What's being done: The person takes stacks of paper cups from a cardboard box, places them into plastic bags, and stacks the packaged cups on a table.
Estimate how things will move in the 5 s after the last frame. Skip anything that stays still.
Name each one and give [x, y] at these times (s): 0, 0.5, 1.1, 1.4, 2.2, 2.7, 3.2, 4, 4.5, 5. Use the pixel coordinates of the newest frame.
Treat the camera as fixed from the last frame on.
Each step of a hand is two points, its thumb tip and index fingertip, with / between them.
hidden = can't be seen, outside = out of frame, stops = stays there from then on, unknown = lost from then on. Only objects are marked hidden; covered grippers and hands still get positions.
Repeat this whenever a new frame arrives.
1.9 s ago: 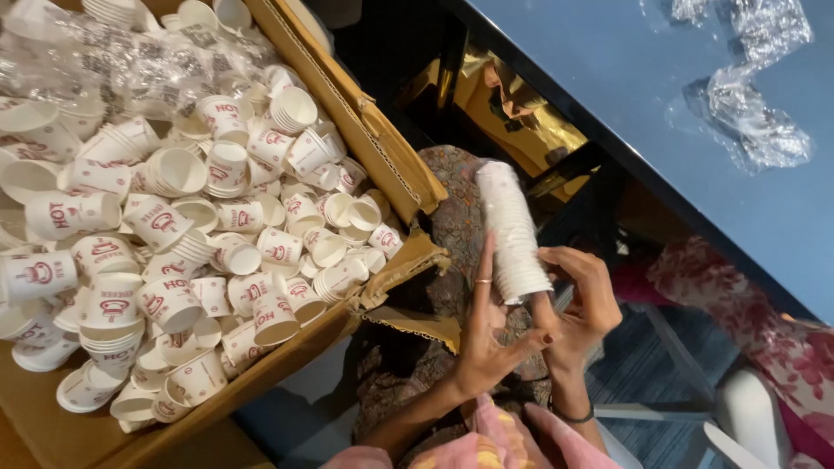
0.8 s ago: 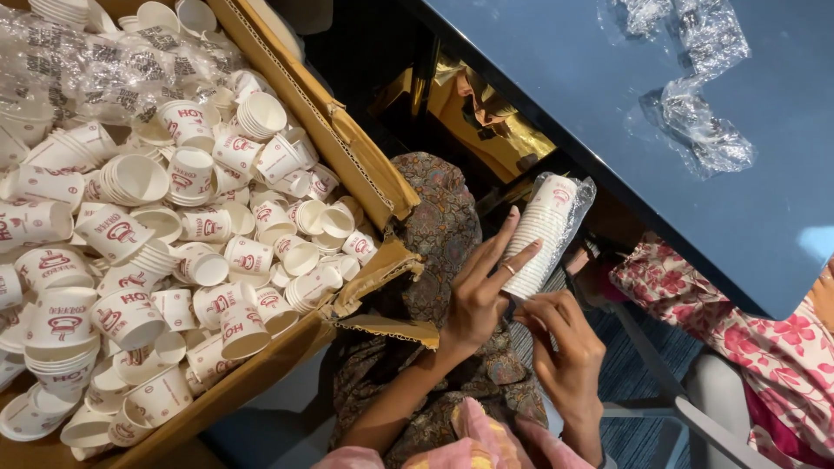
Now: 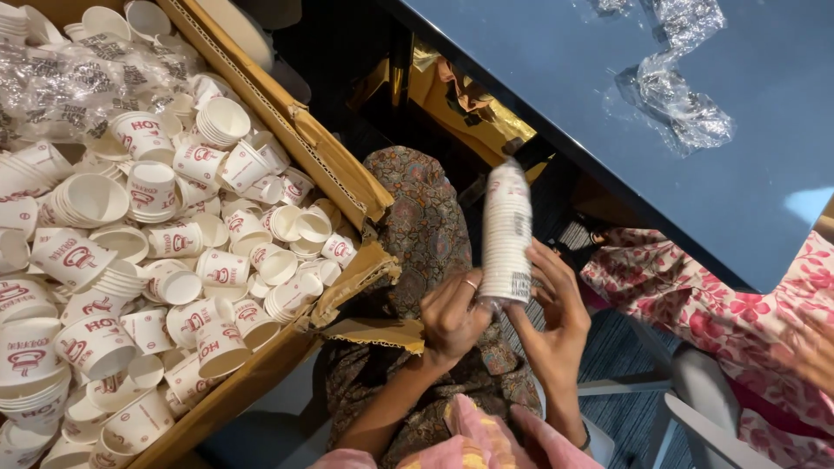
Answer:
stack of paper cups in a plastic bag: [507, 234] [515, 248] [641, 58] [622, 86] stops
stack of white paper cups: [223, 122] [223, 122] [223, 122] [223, 122] [240, 156] [183, 144] [218, 266] [263, 351] [195, 379] [199, 372]
short stack of white paper cups: hidden hidden hidden hidden hidden hidden hidden hidden [288, 249] [249, 280]
left hand: [491, 279]/[480, 273] [511, 325]/[525, 306] [333, 363]/[289, 319] [182, 422]/[70, 379] [170, 364]/[134, 352] [161, 366]/[128, 362] [240, 334]/[130, 326] [294, 353]/[235, 324] [228, 362]/[198, 347] [239, 363]/[175, 327]
right hand: [506, 298]/[533, 255] [550, 336]/[550, 279] [595, 83]/[673, 52] [628, 102]/[683, 90] [247, 187]/[218, 145] [180, 161]/[147, 98] [226, 294]/[208, 202] [289, 368]/[264, 308] [279, 286]/[252, 202] [265, 297]/[251, 261]

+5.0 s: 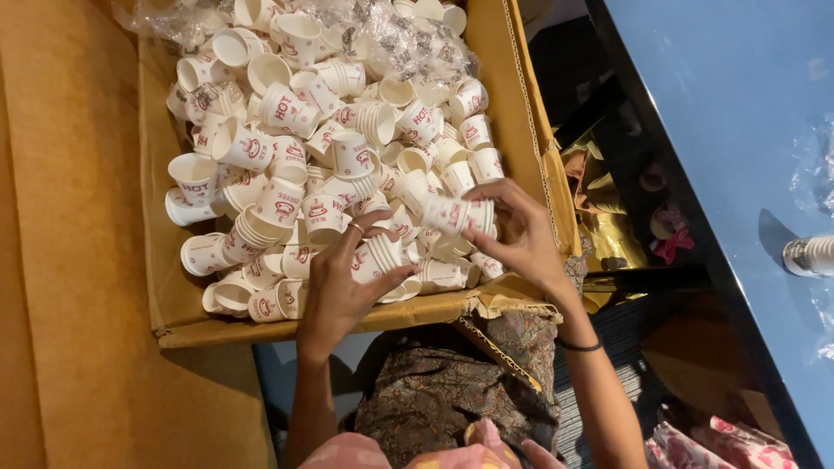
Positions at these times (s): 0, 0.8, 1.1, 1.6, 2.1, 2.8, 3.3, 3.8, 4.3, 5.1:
stack of white paper cups: [377, 259] [390, 259] [379, 258] [375, 265] [388, 275] [379, 259] [395, 266] [379, 255] [375, 254] [354, 252]
left hand: [414, 273]/[385, 215] [411, 271]/[408, 227] [405, 271]/[391, 229] [402, 271]/[393, 242] [419, 285]/[383, 200] [407, 263]/[390, 217] [414, 283]/[416, 233] [407, 263]/[369, 190] [408, 266]/[391, 213] [364, 238]/[361, 206]
right hand: [466, 237]/[466, 204] [437, 234]/[425, 199] [442, 252]/[436, 219] [488, 209]/[473, 198] [413, 261]/[395, 203] [496, 192]/[497, 199] [443, 263]/[424, 259] [456, 211]/[444, 211] [414, 256]/[396, 238] [416, 232]/[419, 191]

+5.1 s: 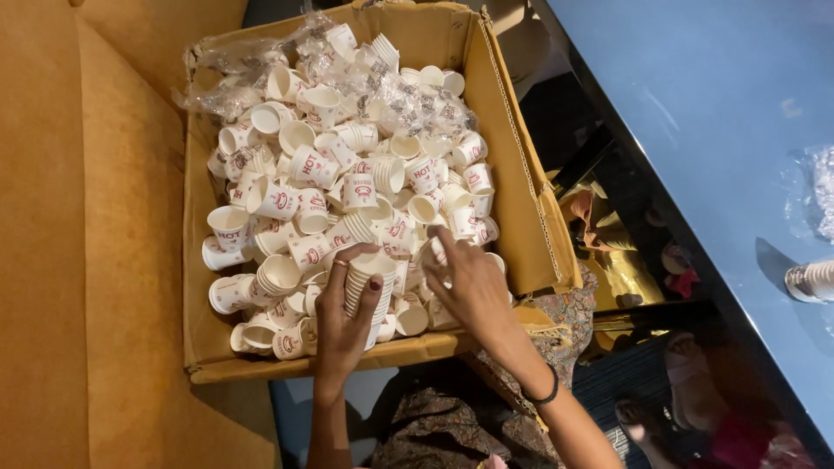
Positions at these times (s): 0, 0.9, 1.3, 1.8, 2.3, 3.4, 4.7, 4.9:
stack of white paper cups: [367, 292] [359, 287] [390, 289] [398, 279] [355, 284] [377, 283] [390, 277] [401, 280]
white paper cup with red print: hidden hidden [483, 239] [421, 258] hidden hidden hidden hidden
white paper cup with red print: hidden hidden hidden hidden hidden hidden [456, 255] [479, 232]
left hand: [376, 279]/[373, 250] [370, 279]/[359, 242] [400, 287]/[394, 241] [419, 297]/[372, 225] [372, 278]/[355, 238] [384, 271]/[374, 231] [400, 284]/[387, 236] [409, 289]/[400, 241]
right hand: [424, 272]/[425, 235] [446, 291]/[439, 261] [482, 220]/[463, 213] [401, 264]/[383, 226] [407, 223]/[405, 203] [450, 232]/[449, 234] [458, 273]/[457, 236] [491, 251]/[493, 210]

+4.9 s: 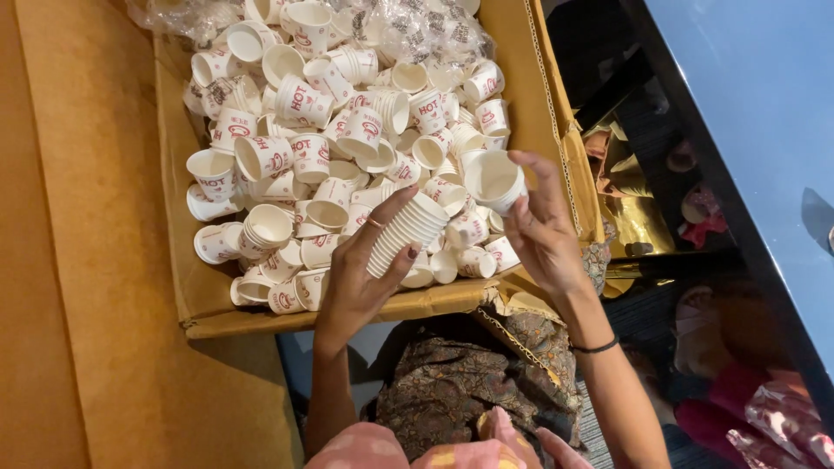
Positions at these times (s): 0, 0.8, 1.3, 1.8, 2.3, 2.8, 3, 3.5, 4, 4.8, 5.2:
stack of white paper cups: [405, 234] [413, 222] [394, 221] [395, 219] [398, 220] [363, 220] [326, 226] [494, 315] [553, 379] [553, 357] [464, 268]
short stack of white paper cups: hidden hidden [475, 226] [479, 226] [481, 150] hidden hidden hidden hidden hidden hidden
left hand: [414, 244]/[403, 189] [424, 249]/[399, 185] [409, 242]/[375, 176] [410, 240]/[378, 174] [409, 245]/[377, 179] [378, 241]/[334, 177] [315, 236]/[340, 206] [478, 312]/[508, 270] [561, 335]/[592, 369] [593, 325]/[587, 350] [532, 247]/[514, 280]
right hand: [509, 202]/[513, 154] [475, 169]/[464, 151] [472, 246]/[480, 203] [488, 217]/[489, 218] [501, 176]/[501, 164] [452, 155]/[429, 141] [454, 200]/[444, 182] [559, 305]/[540, 231] [613, 379]/[577, 318] [632, 359]/[611, 294] [537, 291]/[542, 233]

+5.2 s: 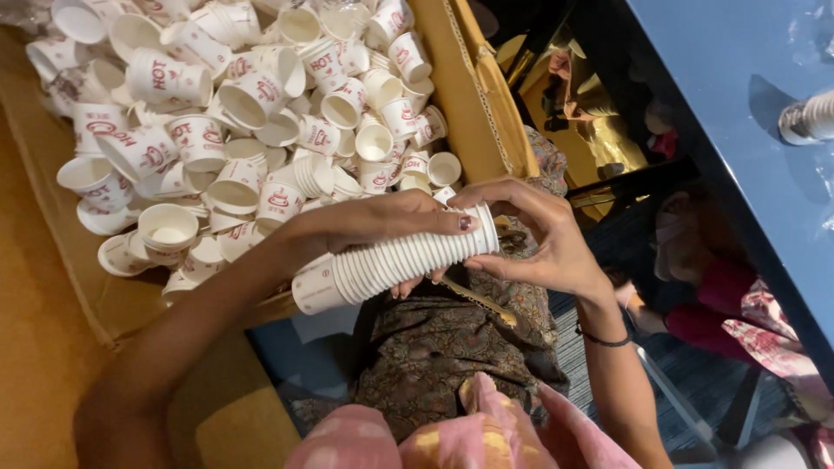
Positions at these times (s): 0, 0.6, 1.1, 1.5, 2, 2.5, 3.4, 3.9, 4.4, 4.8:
stack of white paper cups: [397, 257] [378, 221] [385, 222] [381, 226] [382, 231] [387, 231] [390, 234] [390, 234] [385, 234] [381, 219]
left hand: [462, 222]/[457, 258] [430, 197]/[425, 232] [427, 191]/[441, 208] [424, 192]/[445, 184] [416, 191]/[456, 205] [429, 200]/[448, 193] [433, 205]/[445, 190] [439, 192]/[450, 198] [412, 210]/[436, 176] [376, 168]/[397, 202]
right hand: [477, 268]/[471, 204] [433, 236]/[436, 177] [448, 231]/[439, 179] [421, 243]/[425, 182] [420, 249]/[431, 191] [429, 246]/[430, 192] [427, 246]/[428, 189] [417, 259]/[418, 185] [427, 243]/[423, 193] [416, 243]/[417, 199]

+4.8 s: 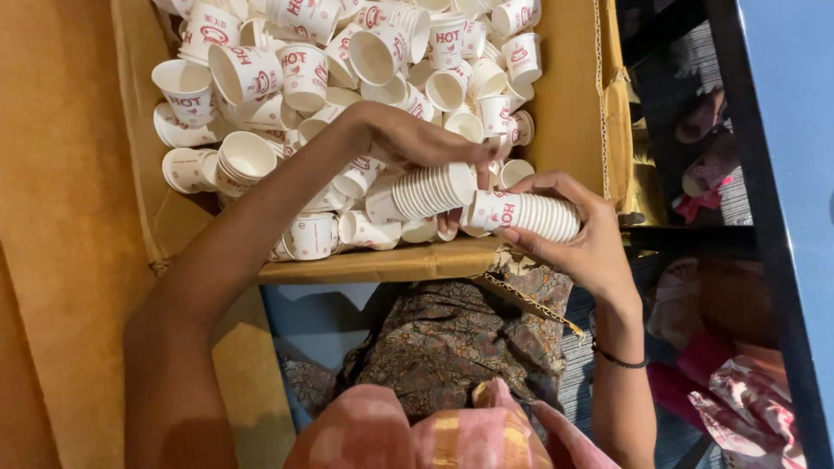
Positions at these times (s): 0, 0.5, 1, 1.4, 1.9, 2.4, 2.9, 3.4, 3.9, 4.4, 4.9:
stack of white paper cups: [469, 203] [500, 210] [520, 222] [518, 220] [513, 224] [513, 224] [510, 224] [508, 225] [507, 230] [503, 232] [501, 236]
left hand: [492, 151]/[479, 189] [474, 230]/[499, 200] [522, 255]/[520, 209] [515, 250]/[512, 201] [507, 252]/[500, 209] [507, 255]/[494, 206] [504, 257]/[494, 205] [510, 263]/[496, 209] [507, 266]/[508, 207] [499, 276]/[516, 198] [499, 280]/[513, 204]
right hand: [505, 238]/[516, 194] [519, 251]/[539, 198] [519, 260]/[564, 210] [521, 249]/[549, 208] [512, 257]/[545, 211] [516, 257]/[541, 212] [504, 261]/[534, 203] [509, 263]/[527, 210] [507, 273]/[517, 209] [507, 281]/[516, 219] [500, 274]/[501, 216]

